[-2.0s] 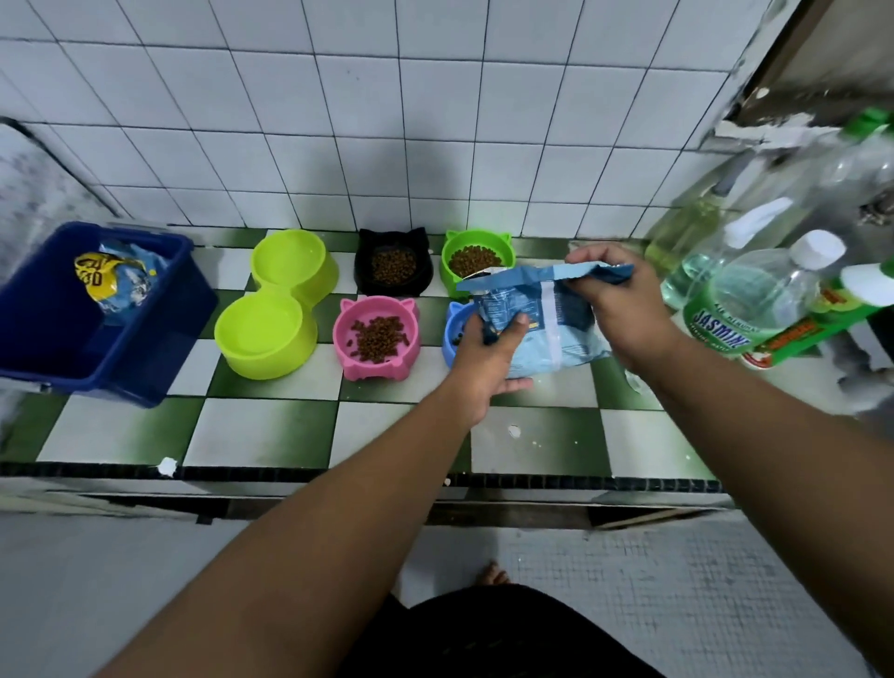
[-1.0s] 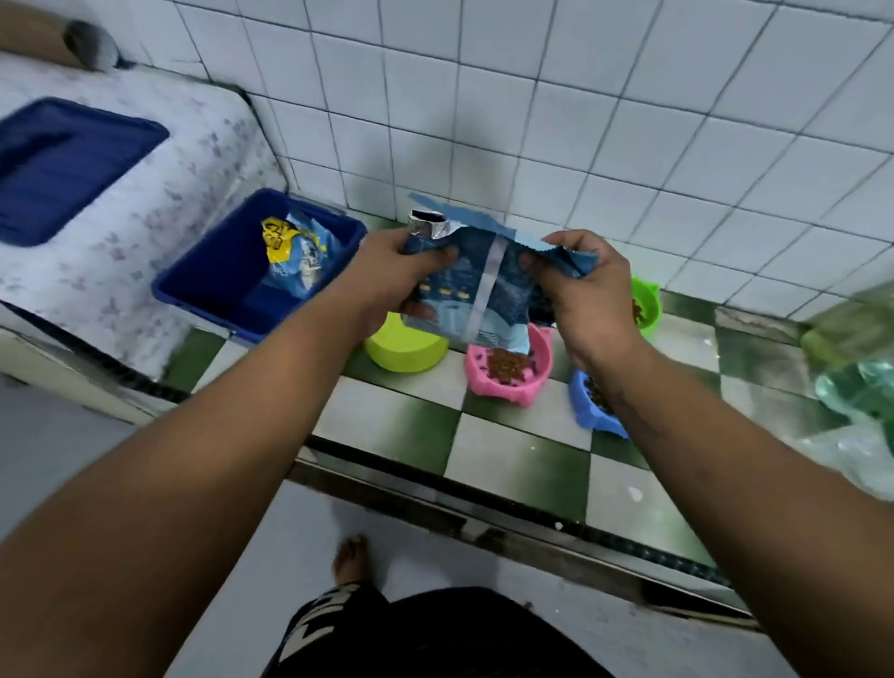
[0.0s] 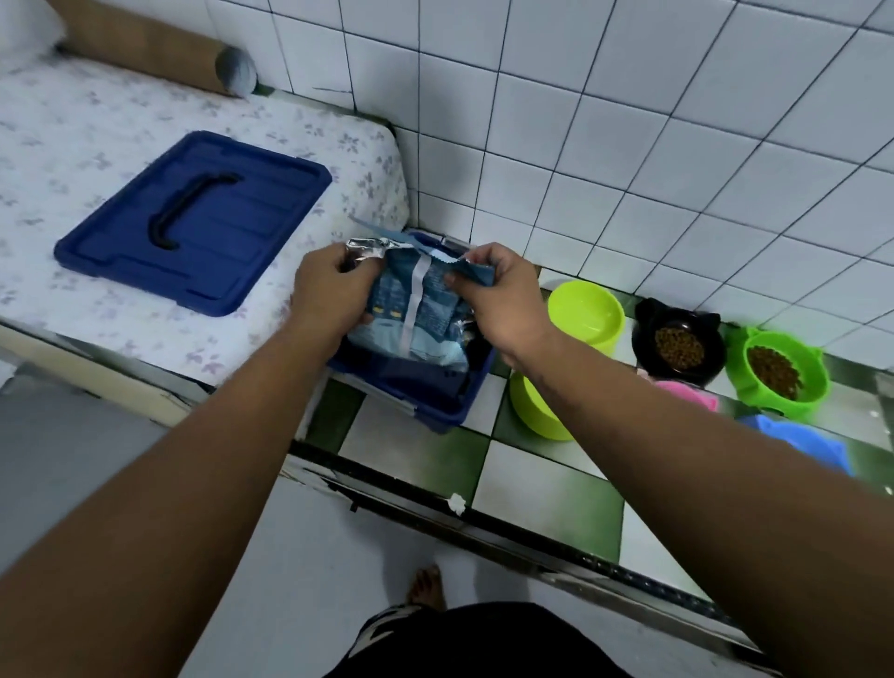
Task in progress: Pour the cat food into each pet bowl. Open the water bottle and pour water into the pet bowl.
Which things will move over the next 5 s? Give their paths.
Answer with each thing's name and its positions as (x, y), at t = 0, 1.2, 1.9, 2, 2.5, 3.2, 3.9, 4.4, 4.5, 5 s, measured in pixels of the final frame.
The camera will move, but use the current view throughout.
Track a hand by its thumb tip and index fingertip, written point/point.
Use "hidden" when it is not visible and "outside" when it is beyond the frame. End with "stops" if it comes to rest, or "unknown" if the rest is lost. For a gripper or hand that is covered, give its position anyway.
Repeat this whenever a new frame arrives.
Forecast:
light blue cat food bag: (413, 305) (437, 327) (418, 337) stops
left hand: (378, 257)/(382, 258) (429, 334)/(425, 292) (679, 378)/(682, 356) (727, 406)/(734, 383) outside outside outside outside outside outside
right hand: (448, 279)/(462, 272) (449, 334)/(465, 322) (719, 396)/(720, 380) (785, 427)/(785, 411) outside outside outside outside outside outside

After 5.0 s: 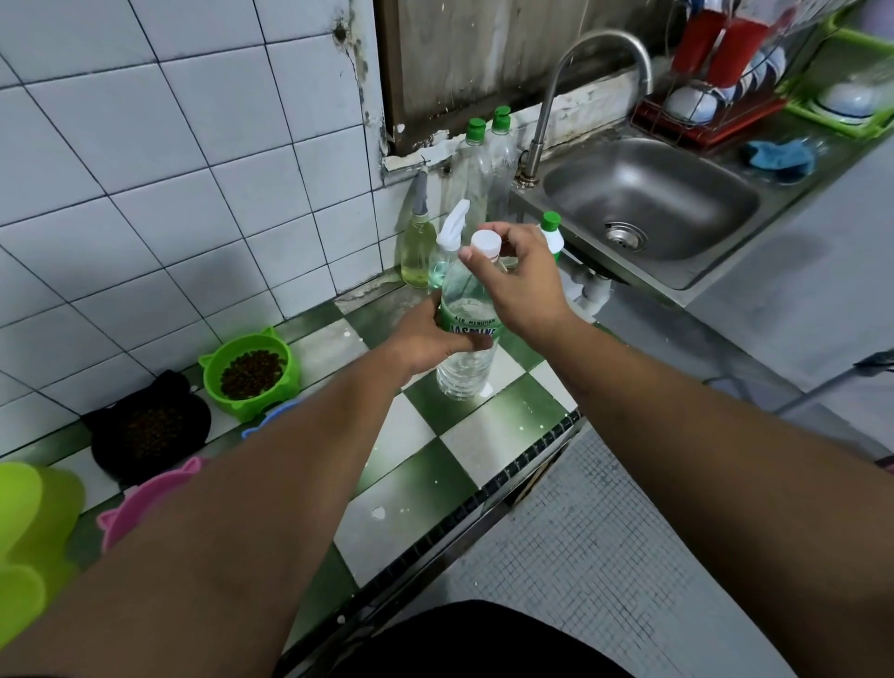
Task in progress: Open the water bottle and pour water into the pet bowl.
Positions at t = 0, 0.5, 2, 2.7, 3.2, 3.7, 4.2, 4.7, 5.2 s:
clear water bottle with green label: (468, 320) (471, 318) (471, 319) (396, 304) (171, 346) (71, 419) (143, 417) (153, 414) (157, 424)
white bottle cap: (486, 243) (512, 243) hidden hidden hidden hidden hidden hidden hidden
left hand: (493, 346)/(469, 304) (498, 345)/(467, 300) (502, 336)/(455, 286) (430, 298)/(381, 284) (136, 353)/(66, 351) outside (13, 438)/(28, 456) (28, 436)/(63, 449) (38, 446)/(85, 446)
right hand: (464, 251)/(478, 234) (500, 241)/(500, 231) (474, 419)/(502, 386) (408, 394)/(428, 331) (202, 464)/(211, 392) (105, 516)/(105, 420) (182, 467)/(160, 391) (189, 447)/(157, 377) (186, 444)/(145, 382)

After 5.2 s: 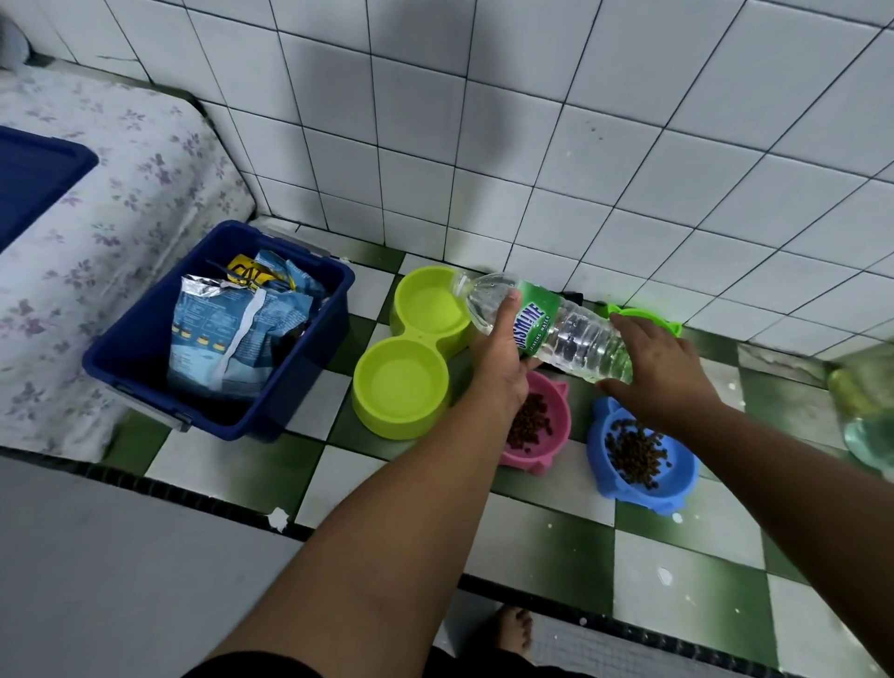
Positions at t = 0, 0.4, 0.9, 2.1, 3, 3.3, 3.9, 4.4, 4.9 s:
clear water bottle with green label: (545, 327) (552, 329) (559, 332) (563, 340) (551, 364) (550, 401) (552, 416) stops
left hand: (526, 299)/(528, 316) (532, 301)/(539, 320) (537, 303)/(545, 324) (538, 304)/(542, 324) (539, 332)/(512, 343) (529, 372)/(509, 384) (534, 384)/(525, 398) stops
right hand: (599, 382)/(615, 311) (608, 384)/(625, 312) (615, 387)/(631, 317) (616, 397)/(634, 327) (611, 440)/(629, 365) (618, 474)/(630, 393) (628, 484)/(637, 403) stops

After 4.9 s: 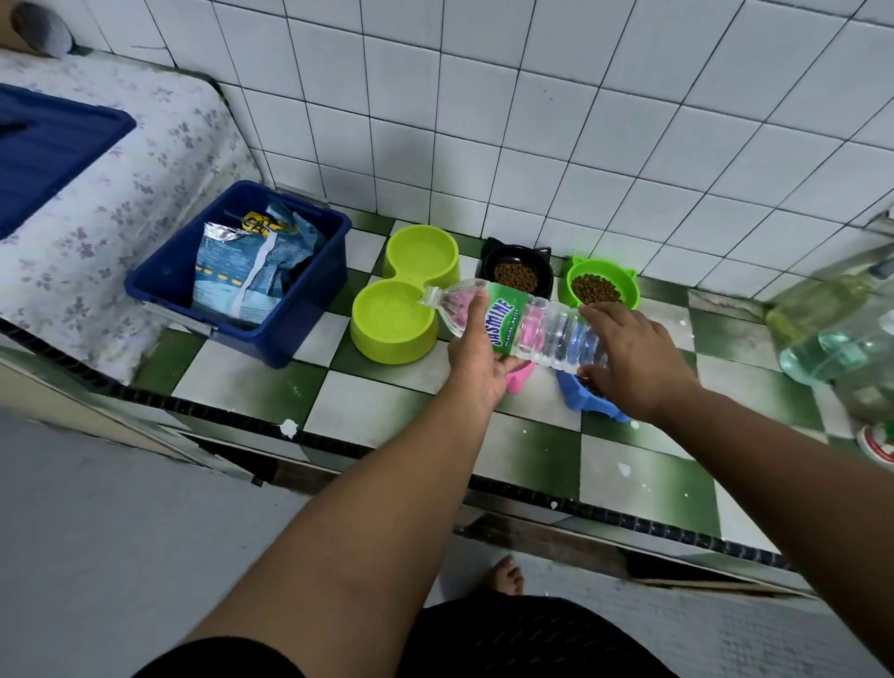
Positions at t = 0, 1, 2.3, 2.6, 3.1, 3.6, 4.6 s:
clear water bottle with green label: (517, 323) (508, 311) (859, 361) (866, 381) (879, 383) (879, 384) (890, 391)
white bottle cap: hidden hidden (795, 505) (795, 505) (795, 505) (812, 510) outside
left hand: (497, 293)/(502, 318) (487, 277)/(483, 303) outside outside outside outside (892, 427)/(869, 376)
right hand: (581, 367)/(585, 304) (566, 372)/(577, 306) (821, 423)/(867, 410) (835, 431)/(866, 421) (790, 491)/(814, 467) (802, 513)/(800, 492) outside

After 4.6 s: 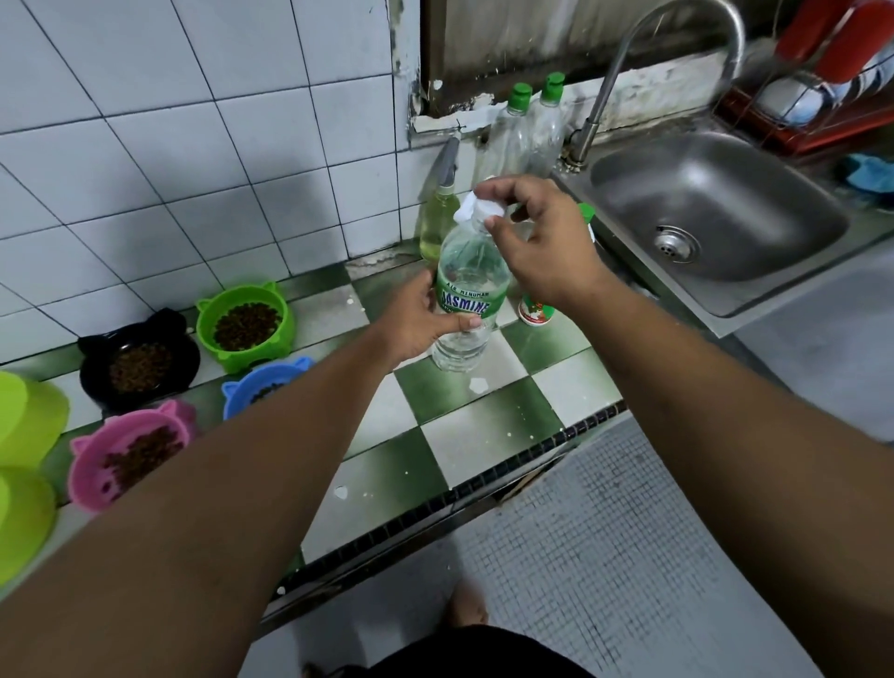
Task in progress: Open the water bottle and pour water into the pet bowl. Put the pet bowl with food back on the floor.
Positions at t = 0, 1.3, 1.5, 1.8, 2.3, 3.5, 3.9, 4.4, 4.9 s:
pink cat-ear pet bowl: (133, 456) (133, 456) (133, 456) (133, 456) (133, 456) (144, 462) (141, 453) (112, 449) outside
blue cat-ear pet bowl: (265, 387) (265, 387) (265, 387) (265, 387) (265, 387) (282, 409) (284, 407) (256, 381) outside
left hand: (480, 327)/(461, 284) (472, 326)/(457, 286) (479, 322)/(458, 286) (451, 321)/(427, 267) (275, 345)/(267, 335) (94, 489)/(90, 491) (100, 478)/(78, 479) (47, 487)/(29, 458) outside
right hand: (489, 217)/(479, 192) (460, 217)/(482, 210) (458, 216)/(487, 203) (471, 218)/(526, 191) (300, 330)/(310, 305) (293, 411)/(323, 398) (319, 403)/(322, 382) (284, 365)/(281, 344) (40, 484)/(28, 450)

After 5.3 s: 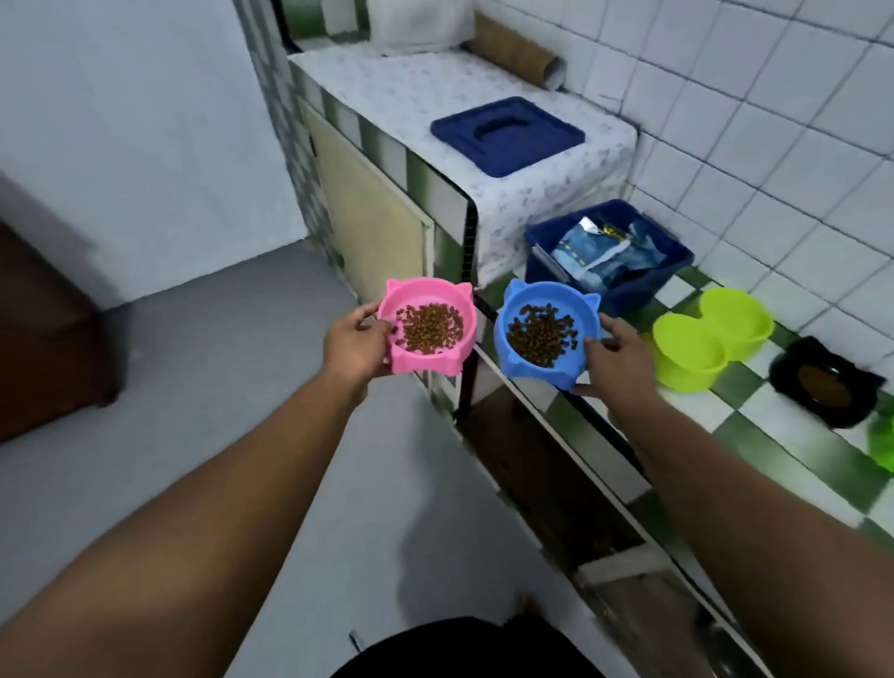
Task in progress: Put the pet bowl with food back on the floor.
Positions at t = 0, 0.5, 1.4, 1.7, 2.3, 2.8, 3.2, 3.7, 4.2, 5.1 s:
pink cat-ear pet bowl: (429, 324) (259, 303) (159, 203) (163, 194) (213, 263) (234, 281) stops
blue cat-ear pet bowl: (546, 331) (357, 273) (228, 168) (227, 172) (254, 243) (268, 269) stops
left hand: (387, 322)/(385, 305) (217, 312)/(211, 300) (129, 206)/(122, 206) (139, 195)/(134, 195) (199, 266)/(194, 266) (220, 282)/(216, 282) (222, 284)/(216, 286) (216, 244)/(210, 245) (163, 155)/(158, 153) (304, 129)/(306, 126)
right hand: (588, 340)/(587, 318) (391, 268)/(385, 251) (255, 165)/(246, 153) (245, 165)/(242, 160) (264, 237)/(265, 233) (277, 265)/(277, 260) (274, 265)/(278, 262) (250, 232)/(255, 230) (205, 151)/(212, 145) (354, 133)/(369, 118)

